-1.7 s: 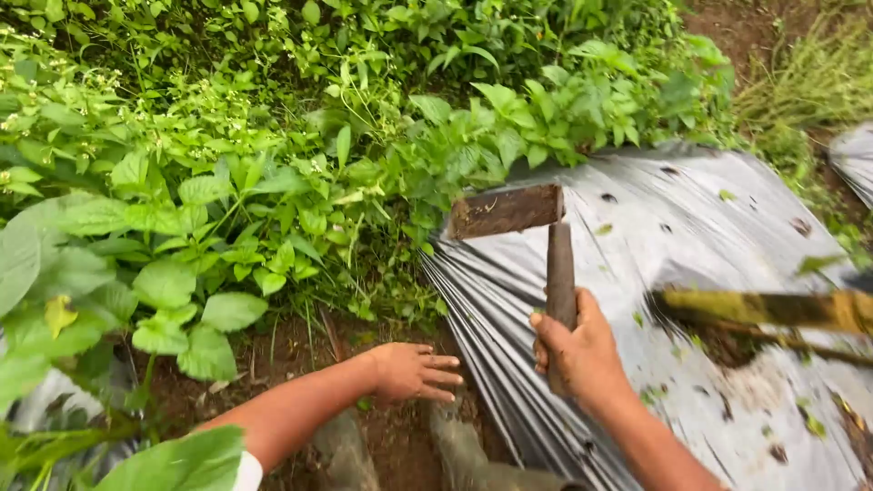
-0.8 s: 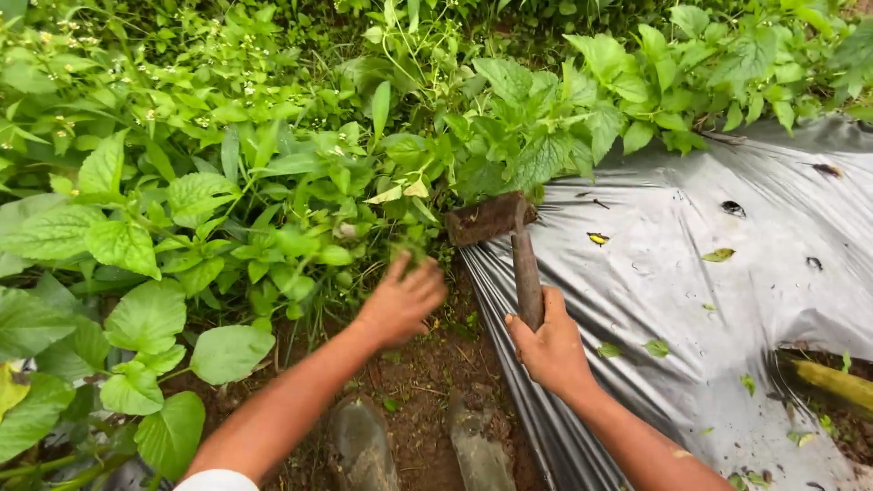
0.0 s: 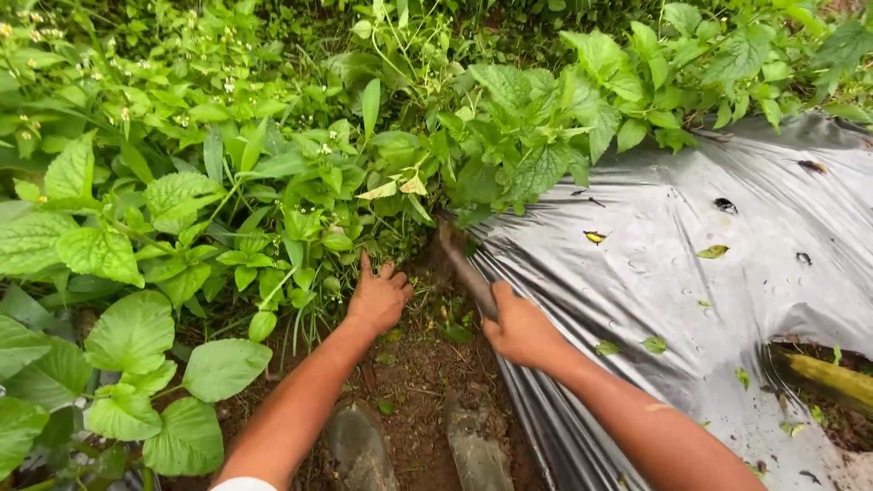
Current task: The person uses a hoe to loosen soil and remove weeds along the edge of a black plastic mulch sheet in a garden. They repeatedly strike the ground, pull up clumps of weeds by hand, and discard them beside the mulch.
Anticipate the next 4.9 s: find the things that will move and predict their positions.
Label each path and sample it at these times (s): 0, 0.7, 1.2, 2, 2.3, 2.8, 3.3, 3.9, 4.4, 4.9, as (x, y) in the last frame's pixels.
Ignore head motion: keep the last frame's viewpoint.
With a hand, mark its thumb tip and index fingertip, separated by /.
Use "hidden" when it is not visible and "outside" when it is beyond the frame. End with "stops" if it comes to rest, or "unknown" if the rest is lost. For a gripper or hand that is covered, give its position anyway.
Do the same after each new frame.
short hand hoe with wooden handle: (461, 266) (461, 277) (473, 262) (472, 278) (470, 288) (477, 253) (477, 284) (493, 272) (495, 269) (470, 296)
left hand: (400, 297)/(400, 296) (388, 307)/(394, 307) (370, 314)/(375, 313) (332, 308)/(340, 307) (343, 309)/(350, 287) (477, 329)/(458, 301) (398, 308)/(394, 306) (428, 332)/(429, 319) (405, 354)/(436, 311) (392, 320)/(390, 318)
right hand: (483, 330)/(492, 309) (496, 334)/(503, 315) (504, 331)/(517, 313) (508, 344)/(517, 326) (516, 352)/(521, 334) (499, 327)/(514, 308) (509, 355)/(519, 333) (519, 340)/(525, 326) (504, 346)/(527, 322) (429, 343)/(439, 343)

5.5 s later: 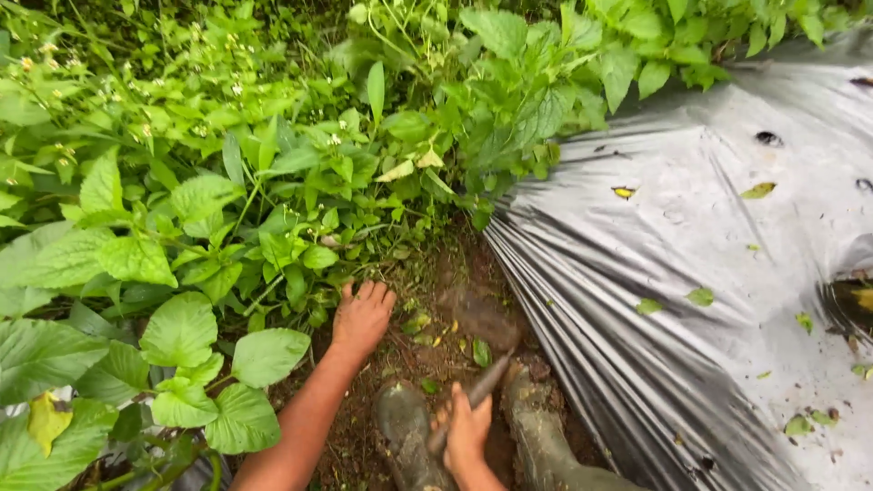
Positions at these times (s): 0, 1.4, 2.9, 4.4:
short hand hoe with wooden handle: (491, 368) (473, 355) (480, 357) (492, 368)
left hand: (372, 319)/(387, 298) (422, 320)/(430, 287) (484, 300)/(491, 294) (353, 352)/(365, 337)

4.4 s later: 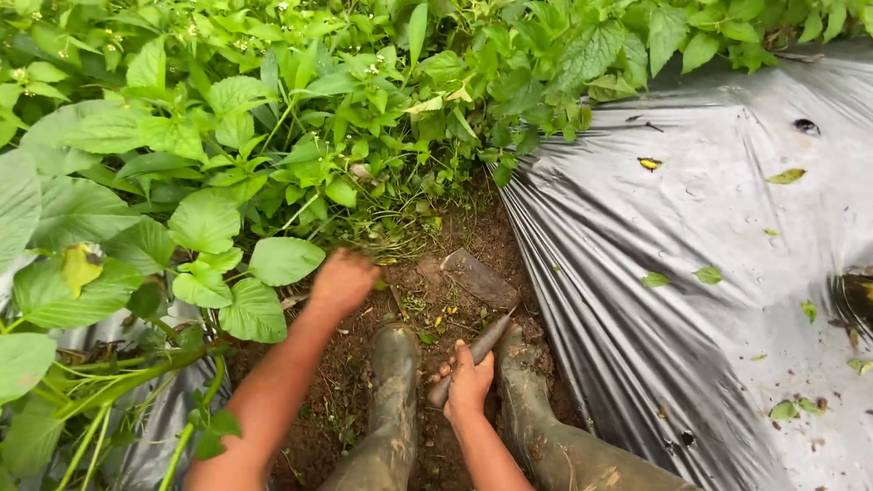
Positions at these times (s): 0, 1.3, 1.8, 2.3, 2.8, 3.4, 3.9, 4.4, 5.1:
short hand hoe with wooden handle: (491, 325) (496, 323) (483, 314) (483, 310) (467, 294) (466, 252) (441, 241) (446, 254) (430, 287)
left hand: (360, 288)/(373, 277) (384, 285)/(402, 276) (380, 251)/(391, 238) (360, 245)/(367, 244) (330, 229)/(330, 233) (318, 235)/(328, 245) (322, 237)/(331, 244) (326, 243)/(332, 252) (339, 270)/(355, 238)
right hand: (460, 343)/(467, 350) (458, 341)/(464, 349) (447, 330)/(458, 326) (445, 329)/(454, 322) (433, 315)/(442, 311) (429, 264)/(439, 267) (412, 263)/(423, 263) (419, 277)/(428, 276) (406, 316)/(420, 305)

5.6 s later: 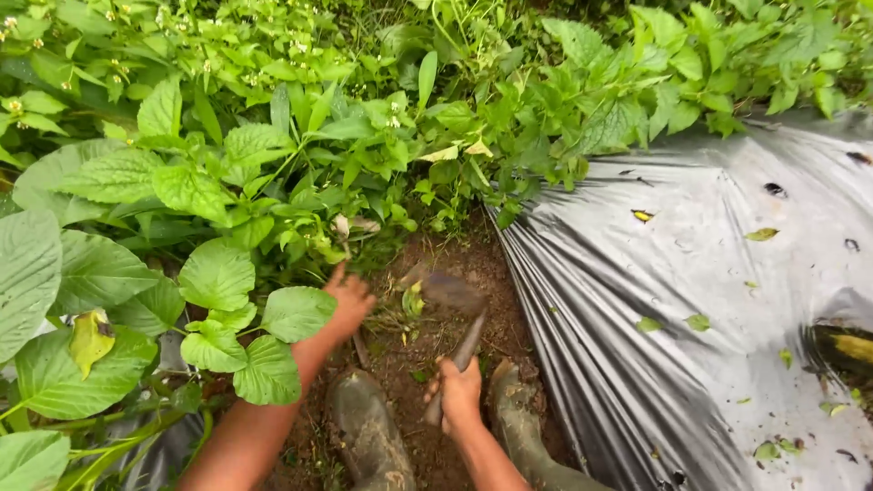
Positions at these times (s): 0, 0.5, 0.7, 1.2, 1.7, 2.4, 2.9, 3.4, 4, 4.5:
short hand hoe with wooden handle: (469, 330) (478, 312) (441, 316) (444, 319) (426, 344) (430, 339) (461, 302) (463, 315) (419, 317) (421, 292)
left hand: (351, 301)/(362, 295) (320, 302)/(326, 302) (358, 292)/(346, 306) (360, 333)/(350, 317) (355, 348)/(377, 330) (349, 337)/(363, 333) (353, 342)/(344, 350) (344, 350)/(337, 354) (319, 355)/(315, 356) (302, 373)/(302, 371)
right hand: (440, 364)/(450, 362) (442, 345)/(453, 345) (419, 346)/(429, 339) (419, 350)/(428, 346) (410, 381)/(419, 375) (410, 370)/(418, 360) (430, 338)/(439, 336) (424, 353)/(432, 347) (401, 349)/(409, 336) (393, 322)/(402, 318)

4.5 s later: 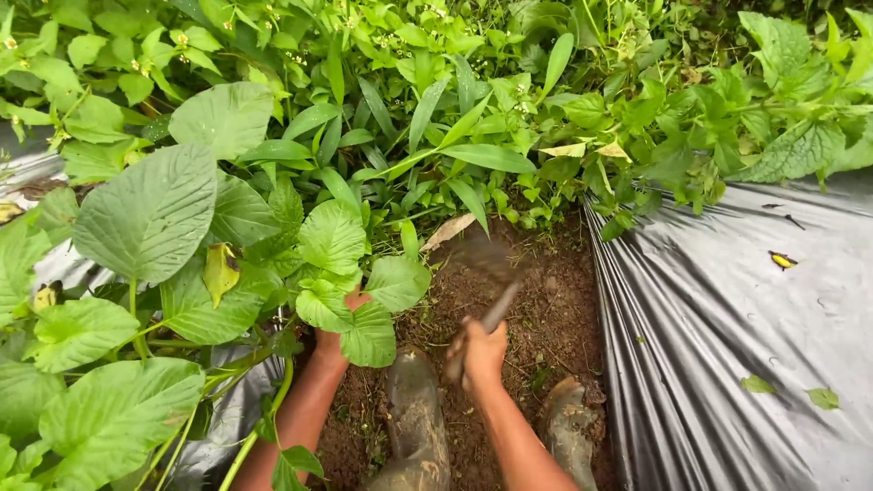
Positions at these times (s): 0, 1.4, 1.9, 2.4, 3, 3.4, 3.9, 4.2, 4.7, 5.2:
short hand hoe with wooden handle: (499, 297) (490, 258) (499, 275) (495, 280) (481, 288) (485, 283) (497, 282) (493, 288) (504, 280) (512, 266)
left hand: (363, 346)/(364, 344) (361, 342)/(374, 335) (365, 342)/(383, 333) (365, 346)/(387, 336) (358, 347)/(385, 335) (356, 345)/(387, 332) (358, 344)/(394, 331) (360, 340)/(399, 327) (359, 350)/(403, 336) (377, 326)/(427, 313)
right hand: (466, 322)/(474, 319) (461, 281)/(468, 280) (468, 292)/(476, 290) (464, 299)/(471, 298) (454, 310)/(460, 310) (460, 314)/(468, 310) (468, 312)/(475, 308) (467, 318)/(475, 312) (472, 310)/(478, 303) (476, 289)/(483, 285)

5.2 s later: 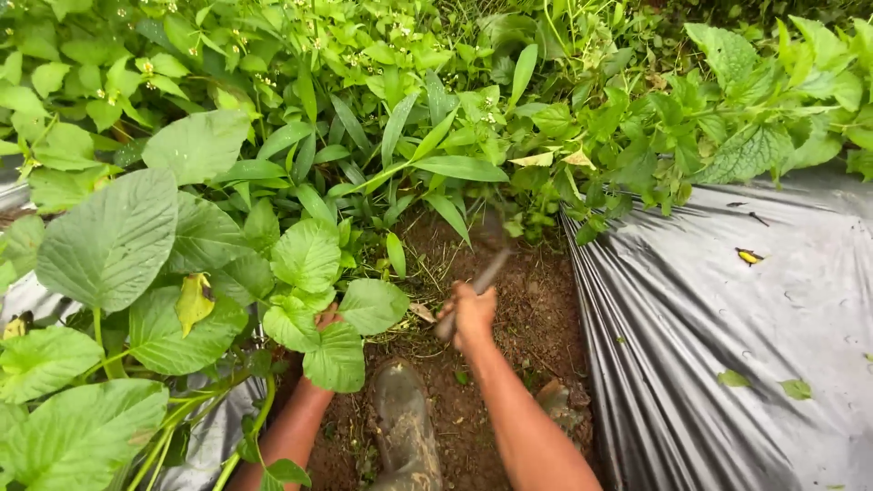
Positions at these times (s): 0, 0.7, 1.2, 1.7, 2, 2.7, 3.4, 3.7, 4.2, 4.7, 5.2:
short hand hoe with wooden handle: (490, 267) (483, 362) (490, 292) (512, 300) (494, 296) (494, 330) (530, 364) (552, 350) (549, 353) (563, 348) (505, 372)
clump of small uprooted weeds: hidden (435, 363) (435, 363) (435, 363) (435, 363) (435, 363) (435, 363) (457, 375) (443, 341) (475, 284) (457, 321)
left hand: (360, 333)/(409, 318) (415, 342)/(436, 335) (377, 343)/(388, 326) (389, 337)/(380, 316) (393, 316)/(375, 307) (386, 343)/(398, 336) (392, 380)/(454, 340) (398, 340)/(424, 337) (437, 392)/(491, 376) (430, 292)/(447, 264) (478, 321)/(498, 306)
right hand: (455, 292)/(462, 288) (464, 400)/(469, 391) (467, 312)/(476, 314) (482, 319)/(490, 315) (463, 321)/(475, 312) (480, 367)/(487, 353) (506, 389)/(517, 380) (524, 382)/(534, 370) (523, 383)/(531, 371) (529, 374)/(540, 363) (479, 382)/(489, 378)

